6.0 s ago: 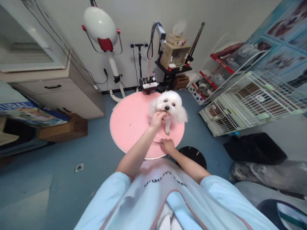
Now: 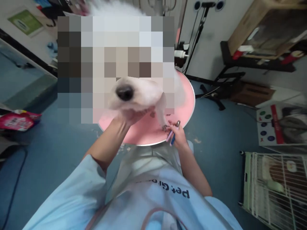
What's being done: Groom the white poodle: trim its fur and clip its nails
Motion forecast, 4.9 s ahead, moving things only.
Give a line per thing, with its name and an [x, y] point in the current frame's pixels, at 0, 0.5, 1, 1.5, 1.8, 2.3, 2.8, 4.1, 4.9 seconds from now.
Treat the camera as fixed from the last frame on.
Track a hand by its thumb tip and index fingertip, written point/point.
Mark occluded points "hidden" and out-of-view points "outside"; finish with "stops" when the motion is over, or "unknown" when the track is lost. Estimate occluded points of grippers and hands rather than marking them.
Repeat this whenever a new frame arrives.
white poodle: [134, 70] [144, 88] [145, 101] [135, 103] [126, 113] [102, 110] [88, 109] [61, 93] [59, 94]
pink and blue nail clippers: [173, 133] [170, 150] [171, 166] [179, 156] [170, 164] [164, 131] [156, 126] [147, 122] [150, 156]
right hand: [166, 126]/[169, 126] [160, 150]/[167, 147] [177, 150]/[170, 152] [182, 144]/[180, 147] [171, 155]/[166, 152] [159, 128]/[162, 122] [152, 124]/[155, 117] [140, 123]/[144, 114] [143, 162]/[145, 150]

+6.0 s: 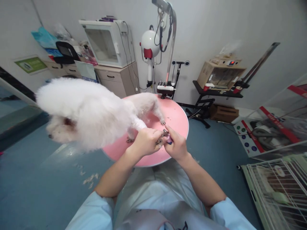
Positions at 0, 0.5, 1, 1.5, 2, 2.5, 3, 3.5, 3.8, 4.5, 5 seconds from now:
white poodle: [102, 115] [101, 115] [102, 115] [101, 116] [104, 116] [105, 116] [104, 113] [104, 114] [102, 114] [97, 121] [107, 116]
pink and blue nail clippers: [168, 137] [170, 139] [170, 141] [169, 143] [169, 140] [169, 140] [170, 139] [168, 142] [171, 140] [165, 143] [168, 139]
left hand: [166, 137]/[159, 139] [165, 137]/[160, 139] [165, 138]/[160, 140] [162, 140]/[159, 141] [163, 140]/[158, 142] [165, 141]/[159, 144] stops
right hand: [165, 136]/[164, 124] [164, 139]/[164, 127] [163, 142]/[161, 130] [170, 139]/[167, 127] [172, 137]/[169, 125] [172, 136]/[170, 125] [167, 137]/[164, 125] [168, 137]/[162, 129] [170, 137]/[165, 128] [170, 138]/[161, 131] [171, 136]/[163, 128]

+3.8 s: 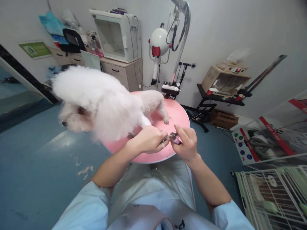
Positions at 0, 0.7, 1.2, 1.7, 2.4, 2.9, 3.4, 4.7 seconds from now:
white poodle: [110, 106] [105, 113] [114, 109] [117, 110] [135, 111] [127, 114] [119, 113] [120, 109]
pink and blue nail clippers: [176, 139] [170, 141] [173, 138] [167, 143] [167, 145] [167, 141] [147, 153] [155, 134]
left hand: [167, 140]/[162, 141] [168, 141]/[163, 140] [169, 141]/[163, 142] [160, 147]/[162, 131] [153, 139]/[151, 142] [158, 137]/[155, 136] [148, 135]/[146, 138] [147, 138]/[146, 134]
right hand: [175, 136]/[172, 126] [175, 137]/[168, 129] [176, 135]/[170, 127] [156, 141]/[160, 138] [159, 141]/[162, 140] [160, 141]/[162, 140] [147, 150]/[148, 149] [149, 135]/[150, 133]

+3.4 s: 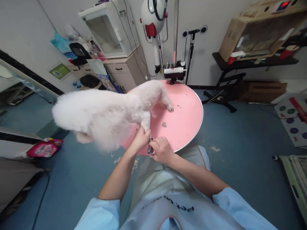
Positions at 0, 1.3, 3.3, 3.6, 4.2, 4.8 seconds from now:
white poodle: [115, 115] [113, 112] hidden [151, 108] [160, 106] [166, 103]
pink and blue nail clippers: [151, 149] [156, 130] [178, 139] [164, 146] [167, 137] [170, 141]
right hand: [151, 147]/[151, 146] [149, 133]/[150, 129] [171, 140]/[172, 138] [155, 145]/[159, 144] [156, 137]/[159, 138] [169, 139]/[170, 138]

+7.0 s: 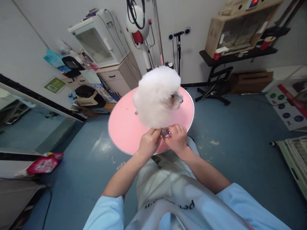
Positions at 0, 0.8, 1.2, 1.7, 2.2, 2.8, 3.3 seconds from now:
white poodle: [156, 97] [156, 96] [158, 99] [158, 98] [158, 99] [153, 97] [148, 97]

